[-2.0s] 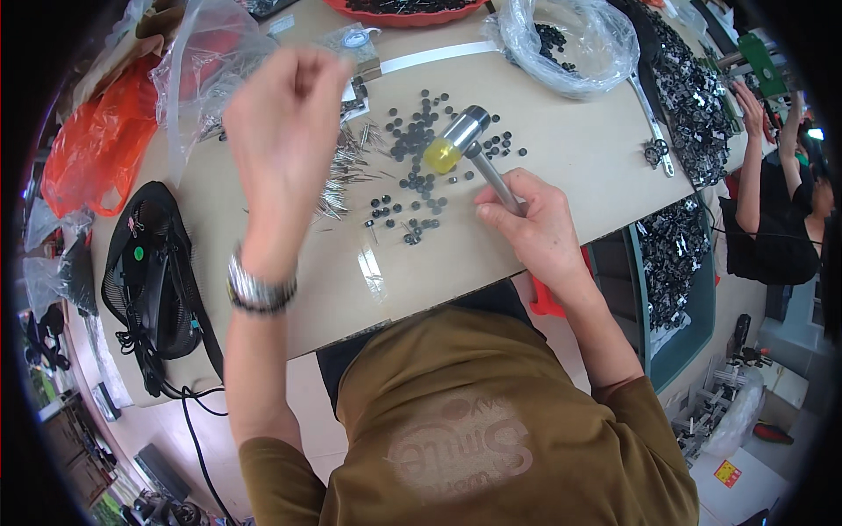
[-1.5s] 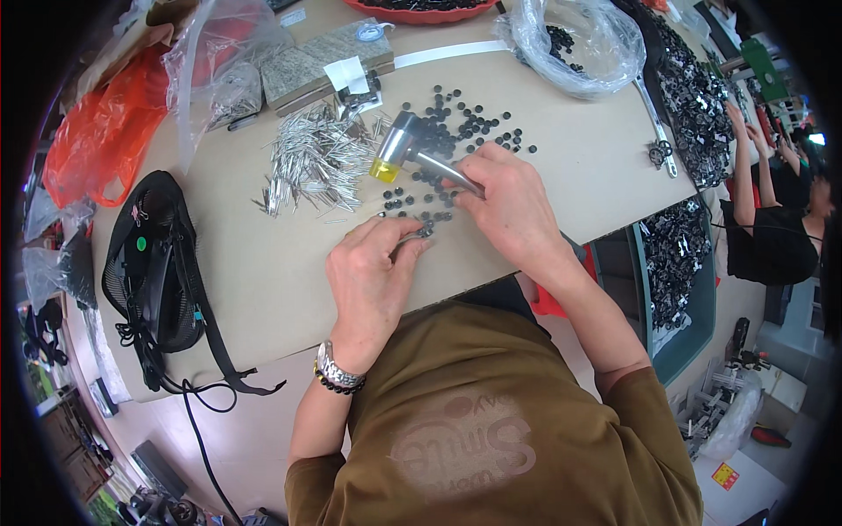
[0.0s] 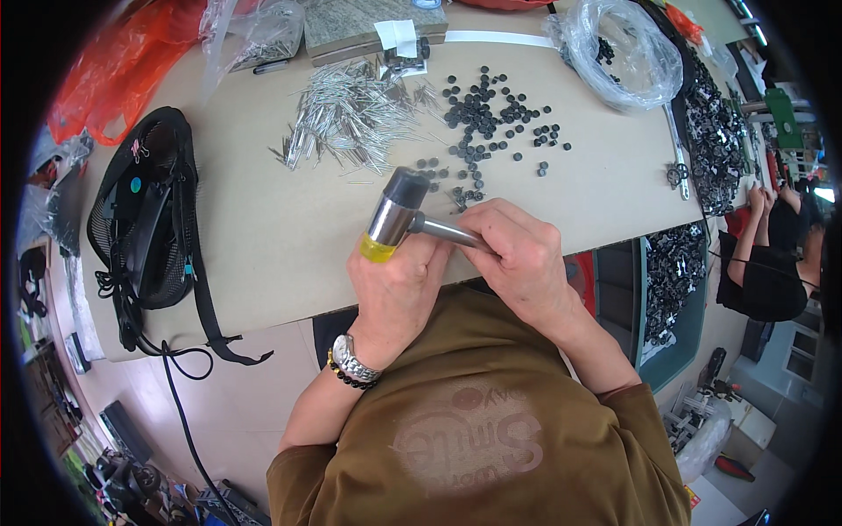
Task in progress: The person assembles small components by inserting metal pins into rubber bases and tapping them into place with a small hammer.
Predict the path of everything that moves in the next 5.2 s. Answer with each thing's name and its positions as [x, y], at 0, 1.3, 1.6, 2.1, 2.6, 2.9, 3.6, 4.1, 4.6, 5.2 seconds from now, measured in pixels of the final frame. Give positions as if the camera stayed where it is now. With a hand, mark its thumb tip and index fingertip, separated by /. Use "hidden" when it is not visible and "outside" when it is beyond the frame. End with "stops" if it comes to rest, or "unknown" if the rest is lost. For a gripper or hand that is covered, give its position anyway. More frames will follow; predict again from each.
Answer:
small hammer with yellow and black head: [466, 238] [473, 231] [540, 238] [536, 238] [569, 204] [570, 198] [526, 184] [485, 178] [515, 169] [478, 223]
metal pin with black rubber base: hidden hidden hidden hidden hidden hidden [406, 202] [436, 215] [464, 229] [460, 230]
left hand: [444, 241]/[438, 240] [444, 235]/[438, 234] [439, 240]/[436, 237] [435, 231]/[433, 229] outside [478, 22]/[446, 13] [382, 212]/[393, 204] [411, 256]/[427, 245] [449, 230]/[451, 230] [448, 234]/[454, 232]
right hand: [460, 241]/[464, 227] [459, 242]/[463, 219] [537, 249]/[534, 202] [536, 248]/[528, 206] [570, 199]/[549, 179] [571, 193]/[550, 172] [514, 200]/[516, 183] [486, 187]/[479, 177] [507, 188]/[511, 178] [462, 239]/[470, 219]

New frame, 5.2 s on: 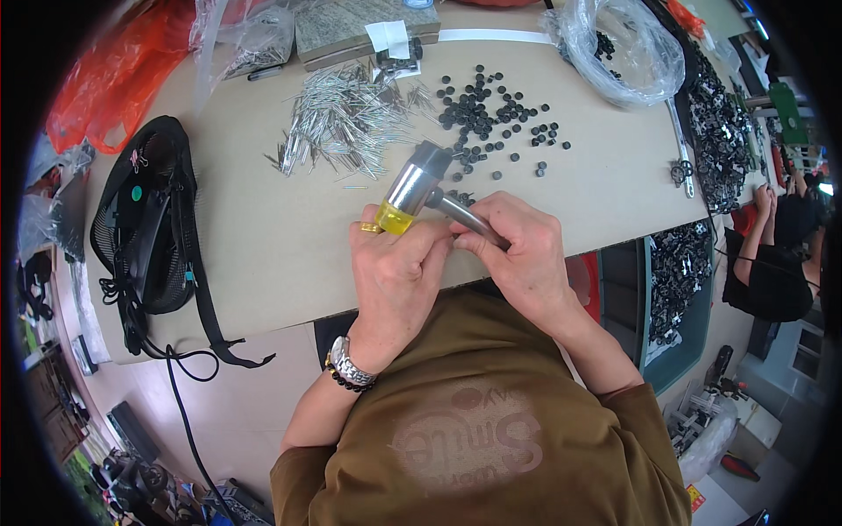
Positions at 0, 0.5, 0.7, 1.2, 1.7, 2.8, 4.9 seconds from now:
small hammer with yellow and black head: [476, 225] [461, 236] [482, 231] [531, 245] [552, 243] [599, 11] [457, 252]
metal pin with black rubber base: [456, 233] [454, 233] [453, 233] [456, 236] [458, 240] [455, 22] [455, 22]
left hand: [446, 236]/[451, 235] [440, 249]/[434, 251] [441, 244]/[439, 241] [440, 240]/[439, 238] [442, 242]/[442, 236] [430, 202]/[413, 174] [444, 259]/[445, 254]
right hand: [460, 241]/[467, 221] [464, 237]/[456, 227] [472, 241]/[461, 211] [529, 261]/[521, 212] [516, 269]/[528, 222] outside [463, 249]/[459, 240]

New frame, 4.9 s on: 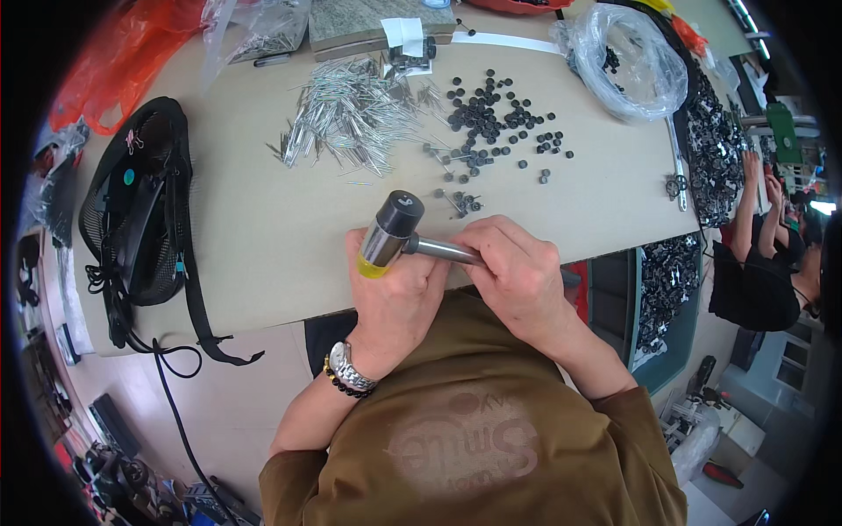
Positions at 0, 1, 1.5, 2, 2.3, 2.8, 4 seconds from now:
small hammer with yellow and black head: [458, 254] [524, 246] [542, 246] [519, 224] [551, 196] [614, 188] [616, 183]
metal pin with black rubber base: hidden [448, 244] [447, 241] [485, 250] [469, 205] hidden hidden
left hand: [442, 261]/[445, 256] [440, 250]/[438, 247] [439, 249]/[434, 253] [484, 259]/[482, 246] [452, 220]/[448, 207] [396, 75]/[394, 74] [404, 77]/[402, 71]
right hand: [463, 252]/[462, 242] [515, 261]/[516, 215] [525, 263]/[531, 218] [491, 250]/[497, 238] [506, 238]/[499, 202] [567, 205]/[568, 180] [571, 210]/[571, 188]

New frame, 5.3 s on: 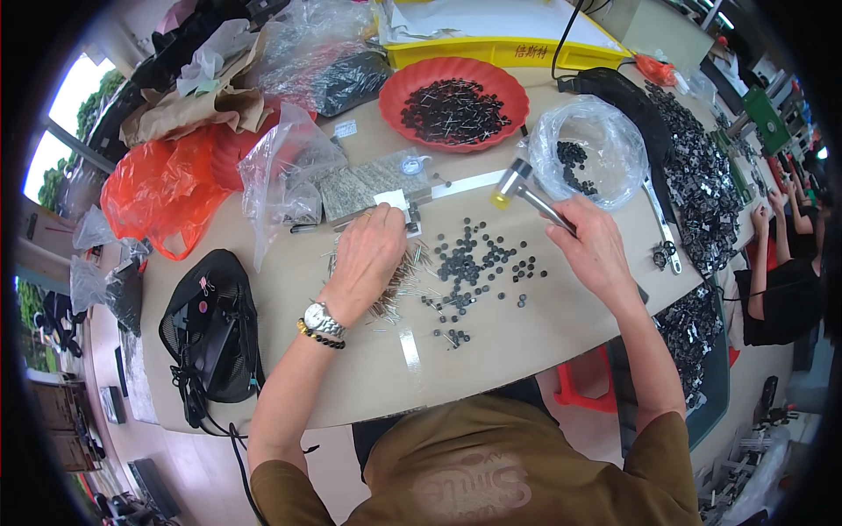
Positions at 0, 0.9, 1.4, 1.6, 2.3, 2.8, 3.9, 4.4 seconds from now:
small hammer with yellow and black head: [563, 222] [577, 254] stops
left hand: [395, 232]/[392, 229] [383, 302]/[390, 290] [408, 304]/[399, 309] [410, 307]/[402, 312] [397, 304]/[398, 265] [400, 327]/[402, 303] [354, 306]/[394, 306] [321, 288]/[402, 253]
right hand: [553, 232]/[551, 218] [449, 190]/[458, 179] [427, 237]/[433, 231] [424, 240]/[426, 234] [420, 243]/[424, 234] [428, 245]/[422, 237] [418, 221]/[419, 215] [400, 301]/[405, 289]

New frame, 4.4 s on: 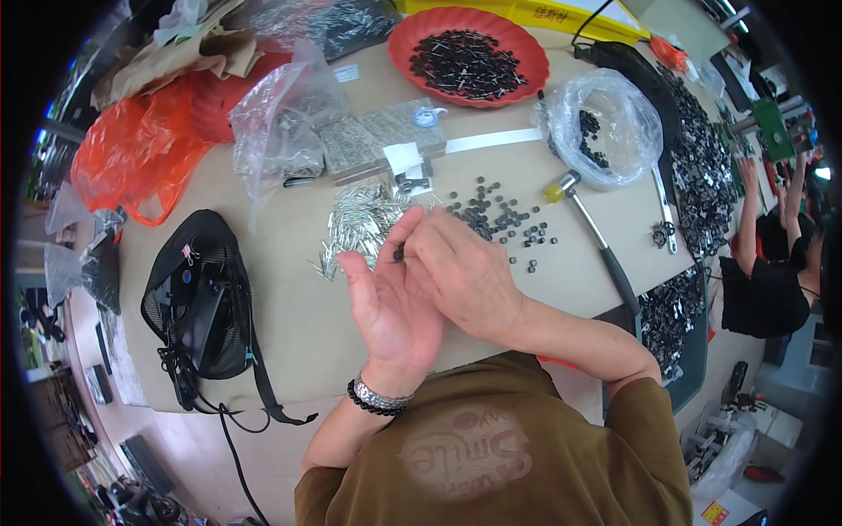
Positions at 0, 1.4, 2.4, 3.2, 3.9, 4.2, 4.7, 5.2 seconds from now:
small hammer with yellow and black head: [600, 239] [600, 239] [600, 239] [600, 239] [575, 272] [507, 330] [530, 314] [559, 299]
metal pin with black rubber base: hidden [444, 310] [462, 331] [457, 330] [443, 312] [446, 312] [444, 312] hidden
left hand: [330, 249]/[418, 210] [434, 310]/[436, 306] [456, 335]/[456, 335] [453, 338]/[453, 336] [440, 317]/[437, 315] [439, 317]/[438, 319] [438, 316]/[437, 317] [438, 60]/[413, 54]
right hand: [416, 262]/[424, 249] [541, 272]/[539, 266] [470, 335]/[469, 327] [470, 347]/[469, 335] [574, 275]/[573, 259] [528, 335]/[493, 313] [538, 323]/[518, 291] [554, 295]/[551, 264]

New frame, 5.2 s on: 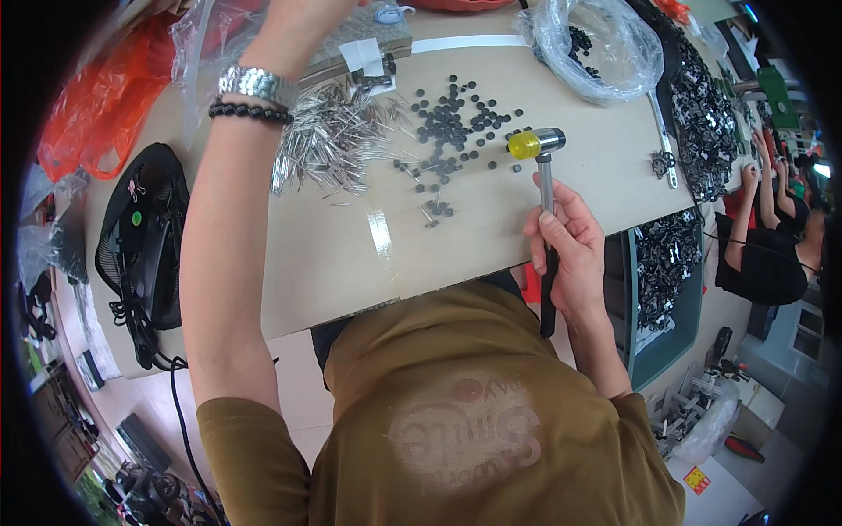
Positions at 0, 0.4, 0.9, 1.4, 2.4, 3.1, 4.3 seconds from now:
small hammer with yellow and black head: [547, 217] [545, 180] [520, 165] [538, 185] [494, 214] [457, 238] [441, 250]
left hand: outside [352, 64]/[341, 65] [440, 231]/[422, 218] [440, 221]/[421, 212] [420, 235]/[418, 236] [428, 245]/[428, 240] [420, 250]/[421, 250]
right hand: [541, 214]/[536, 179] [536, 183]/[536, 168] [517, 172]/[522, 163] [520, 189]/[525, 182] [466, 227]/[467, 218] [444, 243]/[449, 229] [438, 249]/[438, 235]

